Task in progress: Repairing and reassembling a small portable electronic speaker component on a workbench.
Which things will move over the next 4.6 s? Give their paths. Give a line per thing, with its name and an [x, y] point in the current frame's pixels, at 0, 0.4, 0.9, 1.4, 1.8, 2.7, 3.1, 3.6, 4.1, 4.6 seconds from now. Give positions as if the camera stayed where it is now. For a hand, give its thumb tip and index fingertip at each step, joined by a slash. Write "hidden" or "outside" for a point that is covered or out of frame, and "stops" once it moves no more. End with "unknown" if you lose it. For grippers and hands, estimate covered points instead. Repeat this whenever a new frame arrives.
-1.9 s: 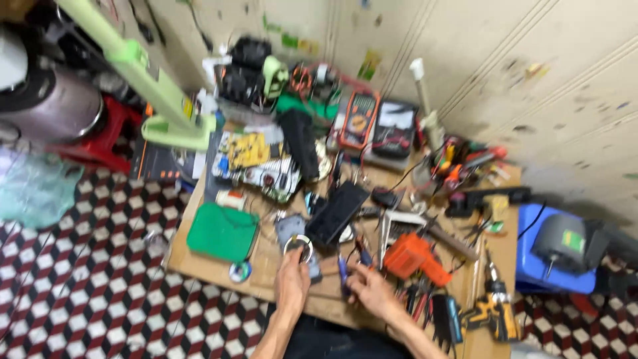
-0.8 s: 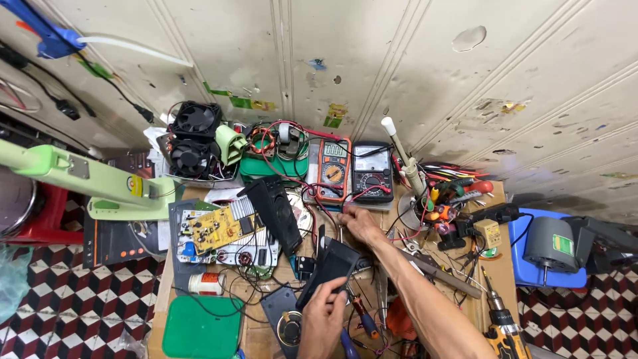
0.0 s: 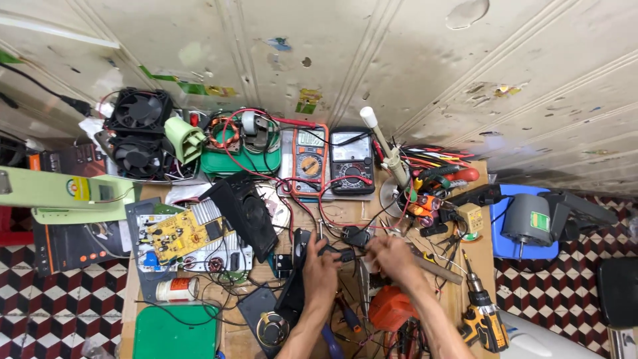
red multimeter probe with lead: hidden [357, 215] [365, 220] [423, 267] [508, 217] outside outside [315, 352] [302, 349] [299, 344]
black multimeter probe with lead: hidden hidden [387, 216] [406, 256] [549, 255] outside outside outside [264, 355] [265, 350]
left hand: [326, 253]/[313, 230] [349, 250]/[344, 240] [351, 215]/[359, 210] [356, 227]/[368, 228] [383, 266]/[370, 294] outside outside [250, 355]/[256, 351] [269, 352]/[266, 345] [269, 347]/[267, 340]
right hand: [372, 238]/[367, 246] [381, 208]/[379, 210] [462, 175]/[437, 168] outside/[598, 148] [558, 335]/[516, 313] outside outside outside/[317, 343] [311, 355]/[304, 341] [308, 348]/[303, 337]

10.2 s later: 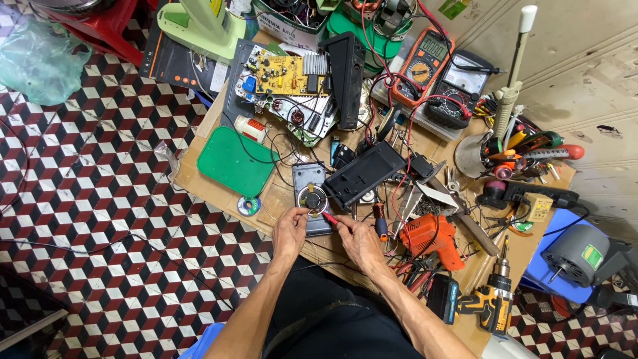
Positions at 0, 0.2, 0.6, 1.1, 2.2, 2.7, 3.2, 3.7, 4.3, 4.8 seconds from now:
speaker front panel with round driver: [312, 199] [312, 199] [312, 199] [312, 199] [312, 199] [314, 204] [318, 205] [316, 209] [319, 207] [321, 217]
red multimeter probe with lead: [332, 219] [332, 220] [332, 221] [336, 220] [562, 166] [517, 145] [520, 153] [517, 148] stops
black multimeter probe with lead: [301, 215] [301, 215] [302, 215] [301, 213] [563, 171] [518, 149] [521, 158] [520, 151] stops
left hand: [306, 216]/[306, 211] [306, 216]/[306, 212] [306, 216]/[306, 212] [305, 214]/[305, 210] [294, 219]/[282, 207] [305, 230]/[289, 222] [316, 232]/[314, 229] [312, 239]/[309, 236] [325, 239]/[304, 223] [326, 234]/[311, 209]
right hand: [340, 224]/[338, 216] [341, 224]/[337, 218] [339, 225]/[337, 218] [345, 224]/[340, 217] [562, 172]/[570, 165] [520, 151]/[524, 144] [528, 163]/[530, 153] [332, 231]/[333, 215] [330, 218]/[330, 202] [332, 226]/[327, 206]

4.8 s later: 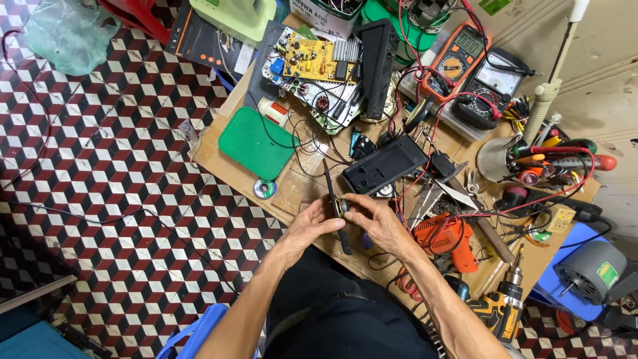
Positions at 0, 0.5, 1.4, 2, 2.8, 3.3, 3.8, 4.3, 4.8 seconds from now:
speaker front panel with round driver: [336, 206] [335, 207] [357, 191] [350, 190] [347, 190] [348, 191] [353, 191] [360, 195] [362, 199]
left hand: [340, 223]/[325, 199] [341, 229]/[333, 196] [367, 228]/[348, 195] [358, 223]/[347, 197] [356, 220]/[347, 197] [356, 220]/[345, 197] [359, 224]/[338, 191] [364, 230]/[337, 185] [363, 235]/[345, 189]
right hand: [347, 216]/[343, 196] [347, 217]/[343, 198] [363, 208]/[356, 193] [364, 205]/[355, 192] [362, 206]/[354, 190] [363, 208]/[355, 191] [371, 204]/[357, 191] [365, 203]/[361, 199] [366, 199]/[364, 197]

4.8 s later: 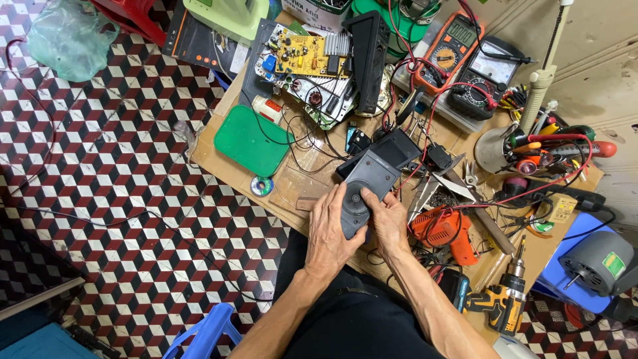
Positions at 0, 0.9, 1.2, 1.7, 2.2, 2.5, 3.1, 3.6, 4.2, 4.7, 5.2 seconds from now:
speaker front panel with round driver: [361, 193] [344, 189] [321, 186] [324, 193] [323, 206] [324, 206] [325, 205] [319, 208] [309, 177] [317, 165] [380, 160]
purple-handled screwdriver: [365, 231] [365, 231] [365, 231] [365, 231] [365, 231] [365, 231] [365, 231] [365, 231] [365, 231] [365, 214] [364, 230]
left hand: [362, 228]/[341, 183] [353, 217]/[328, 184] [301, 197]/[322, 195] [298, 205]/[320, 200] [301, 191]/[330, 194] [303, 191]/[329, 192] [303, 190]/[331, 194] [298, 191]/[325, 195] [295, 153]/[325, 168] [339, 140]/[339, 137] [383, 175]/[376, 138]
right hand: [364, 192]/[363, 190] [368, 189]/[360, 185] [343, 197]/[343, 183] [326, 205]/[334, 187] [327, 215]/[328, 194] [327, 215]/[328, 197] [328, 215]/[328, 195] [335, 220]/[332, 200] [380, 233]/[377, 224] [368, 209]/[364, 204] [388, 185]/[378, 182]

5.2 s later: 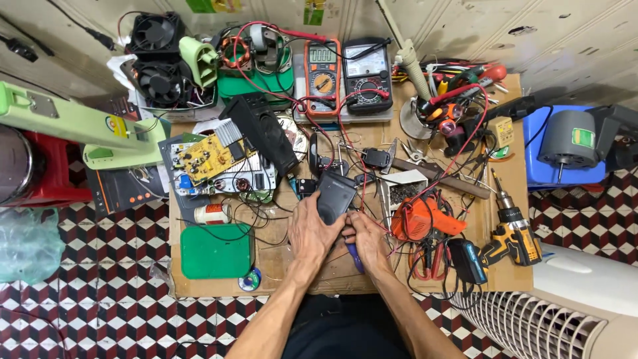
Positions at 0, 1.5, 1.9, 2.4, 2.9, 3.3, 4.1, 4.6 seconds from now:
speaker front panel with round driver: [334, 201] [330, 256] [332, 267] [331, 251] [320, 256] [320, 260] [311, 240] [295, 254]
black speaker rear housing: [332, 213] [338, 276] [333, 287] [326, 272] [317, 268] [316, 271] [310, 250] [294, 264]
left hand: [343, 217]/[318, 191] [333, 262]/[332, 220] [336, 285]/[335, 225] [335, 288]/[323, 225] [278, 253]/[288, 238] [309, 241]/[325, 240] [299, 227]/[312, 228] [272, 229]/[301, 236]
right hand: [354, 216]/[346, 215] [339, 244]/[347, 206] [342, 259]/[350, 218] [330, 260]/[338, 228] [348, 241]/[341, 247] [340, 237]/[335, 234] [338, 268]/[335, 257] [318, 280]/[315, 266]

